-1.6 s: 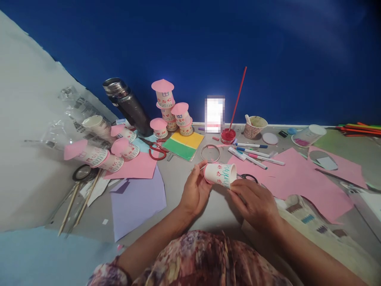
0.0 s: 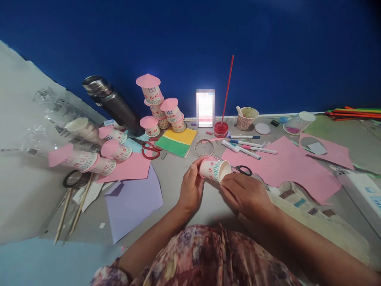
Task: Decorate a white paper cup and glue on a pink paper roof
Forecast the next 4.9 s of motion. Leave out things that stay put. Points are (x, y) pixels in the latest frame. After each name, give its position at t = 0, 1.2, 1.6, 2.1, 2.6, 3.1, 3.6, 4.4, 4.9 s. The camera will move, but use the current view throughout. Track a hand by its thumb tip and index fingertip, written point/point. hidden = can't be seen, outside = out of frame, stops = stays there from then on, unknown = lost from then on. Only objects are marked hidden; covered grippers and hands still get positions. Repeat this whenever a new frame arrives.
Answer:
decorated white paper cup: (215, 170) (210, 180) (210, 185) (226, 182) (226, 176) (223, 177) (221, 177) (219, 176) (215, 175)
pink paper cone roof: hidden (209, 165) (207, 167) (209, 177) (210, 182) (209, 182) (207, 181) (205, 179) (200, 175)
right hand: (224, 183)/(223, 189) (210, 202)/(213, 174) (216, 197)/(210, 189) (218, 193)/(225, 165) (221, 186)/(226, 159) (218, 186)/(221, 162) (215, 186)/(218, 163) (217, 188)/(220, 161) (221, 185)/(221, 161)

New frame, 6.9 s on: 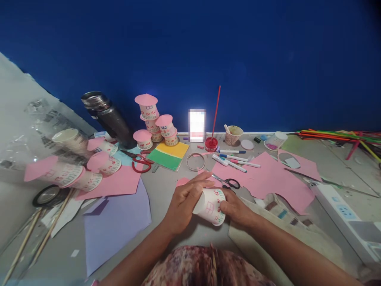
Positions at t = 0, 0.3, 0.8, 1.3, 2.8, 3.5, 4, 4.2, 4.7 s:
decorated white paper cup: (210, 205) (214, 188) (208, 189) (191, 180) (189, 174) (173, 167) (193, 173) (200, 179) (206, 189)
left hand: (203, 185)/(214, 184) (198, 194)/(211, 178) (208, 198)/(207, 176) (184, 177)/(192, 166) (189, 185)/(182, 162) (158, 161)/(176, 160) (190, 188)/(183, 163) (196, 195)/(190, 167) (196, 201)/(203, 175)
right hand: (221, 205)/(208, 204) (229, 184)/(205, 192) (219, 180)/(201, 197) (219, 161)/(221, 165) (243, 145)/(213, 150) (221, 162)/(221, 161) (220, 156)/(219, 162) (224, 157)/(225, 163) (218, 165)/(215, 165)

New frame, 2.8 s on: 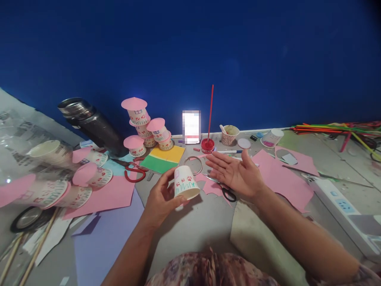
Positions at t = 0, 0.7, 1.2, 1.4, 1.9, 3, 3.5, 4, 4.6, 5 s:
decorated white paper cup: (186, 183) (169, 175) (191, 181) (198, 186) (206, 197) (213, 199) (209, 196) (205, 192) (208, 195) (202, 197)
white and blue glue stick: hidden (216, 161) (218, 160) (224, 162) (217, 172) (217, 168) (219, 168) (216, 169) (223, 169) (219, 172)
left hand: (187, 195)/(178, 169) (151, 171)/(171, 168) (188, 198)/(179, 171) (195, 204)/(187, 175) (195, 210)/(201, 182) (199, 207)/(214, 193) (196, 202)/(194, 178) (196, 189)/(196, 195) (198, 191)/(198, 195) (192, 189)/(192, 190)
right hand: (241, 147)/(210, 154) (219, 164)/(219, 163) (217, 160)/(217, 165) (222, 161)/(224, 167) (216, 172)/(213, 170) (213, 172)/(217, 173) (217, 171)/(221, 173) (213, 173)/(216, 173) (222, 170)/(220, 168) (217, 175)/(215, 172)

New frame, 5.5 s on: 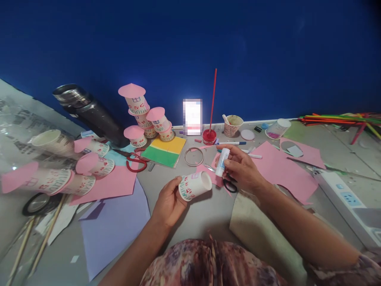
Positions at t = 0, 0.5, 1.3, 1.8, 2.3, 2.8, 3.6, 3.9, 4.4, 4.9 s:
decorated white paper cup: (195, 186) (203, 194) (201, 206) (202, 207) (202, 207) (202, 196) (200, 178) (203, 180) (200, 180) (199, 180)
white and blue glue stick: (222, 162) (212, 161) (199, 179) (200, 180) (199, 181) (215, 165) (223, 167) (226, 161) (226, 176) (226, 164)
left hand: (185, 175)/(184, 177) (195, 180)/(191, 185) (195, 184)/(192, 180) (198, 186)/(192, 180) (198, 187)/(192, 181) (192, 181)/(191, 175) (193, 181)/(193, 176) (195, 183)/(194, 177) (192, 180)/(190, 176) (189, 180)/(188, 176)
right hand: (222, 162)/(216, 150) (219, 160)/(215, 155) (205, 181)/(209, 177) (206, 178)/(211, 181) (207, 175)/(211, 185) (218, 162)/(218, 162) (227, 165)/(223, 162) (228, 157)/(225, 159) (225, 176)/(221, 176) (229, 162)/(224, 163)

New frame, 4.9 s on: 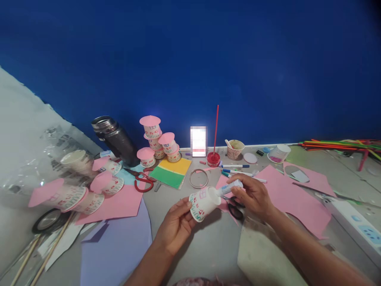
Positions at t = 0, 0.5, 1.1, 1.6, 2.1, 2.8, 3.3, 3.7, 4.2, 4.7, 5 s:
decorated white paper cup: (204, 203) (211, 212) (204, 203) (202, 199) (203, 204) (205, 205) (202, 202) (205, 205) (213, 213) (207, 210) (205, 200)
white and blue glue stick: (230, 188) (230, 196) (231, 187) (230, 191) (227, 204) (230, 188) (226, 200) (230, 201) (231, 193) (240, 196) (239, 183)
left hand: (195, 203)/(194, 199) (202, 209)/(202, 203) (195, 202)/(194, 197) (193, 199)/(192, 195) (196, 203)/(193, 198) (195, 204)/(194, 197) (193, 202)/(193, 195) (195, 204)/(195, 198) (200, 210)/(198, 202) (195, 209)/(197, 202) (191, 203)/(194, 194)
right hand: (233, 185)/(228, 187) (232, 192)/(228, 193) (233, 184)/(230, 187) (233, 190)/(229, 190) (224, 209)/(218, 203) (232, 181)/(230, 187) (227, 200)/(223, 198) (231, 200)/(227, 201) (233, 192)/(229, 191) (240, 187)/(237, 191) (240, 171)/(237, 178)

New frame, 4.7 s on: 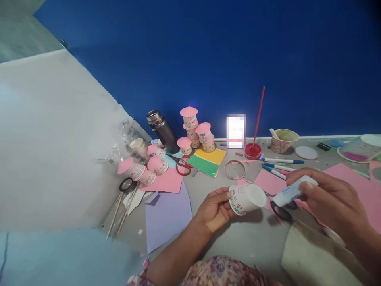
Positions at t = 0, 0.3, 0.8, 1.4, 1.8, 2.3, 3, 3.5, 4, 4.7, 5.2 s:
decorated white paper cup: (246, 199) (244, 188) (237, 178) (246, 184) (267, 176) (258, 174) (242, 185) (243, 184) (244, 184) (242, 184) (239, 185)
pink paper cone roof: hidden hidden hidden hidden (233, 198) (230, 197) (224, 181) (226, 179) (227, 179) (226, 179) (224, 180)
white and blue glue stick: (294, 191) (292, 177) (280, 184) (274, 198) (287, 197) (282, 187) (267, 198) (267, 197) (267, 197) (266, 196) (259, 205)
left hand: (233, 195)/(235, 189) (229, 188)/(232, 181) (225, 182)/(227, 176) (234, 187)/(236, 178) (226, 180)/(229, 178) (220, 194)/(218, 199) (218, 183)/(220, 189) (224, 186)/(227, 191) (228, 187)/(231, 192) (226, 184)/(224, 172) (225, 183)/(225, 174)
right hand: (295, 180)/(288, 185) (294, 163)/(288, 171) (278, 170)/(273, 175) (265, 187)/(263, 192) (277, 181)/(278, 186) (273, 177)/(275, 180) (255, 191)/(258, 198) (257, 190)/(259, 198) (256, 192)/(260, 201) (257, 196)/(263, 205) (258, 203)/(259, 211)

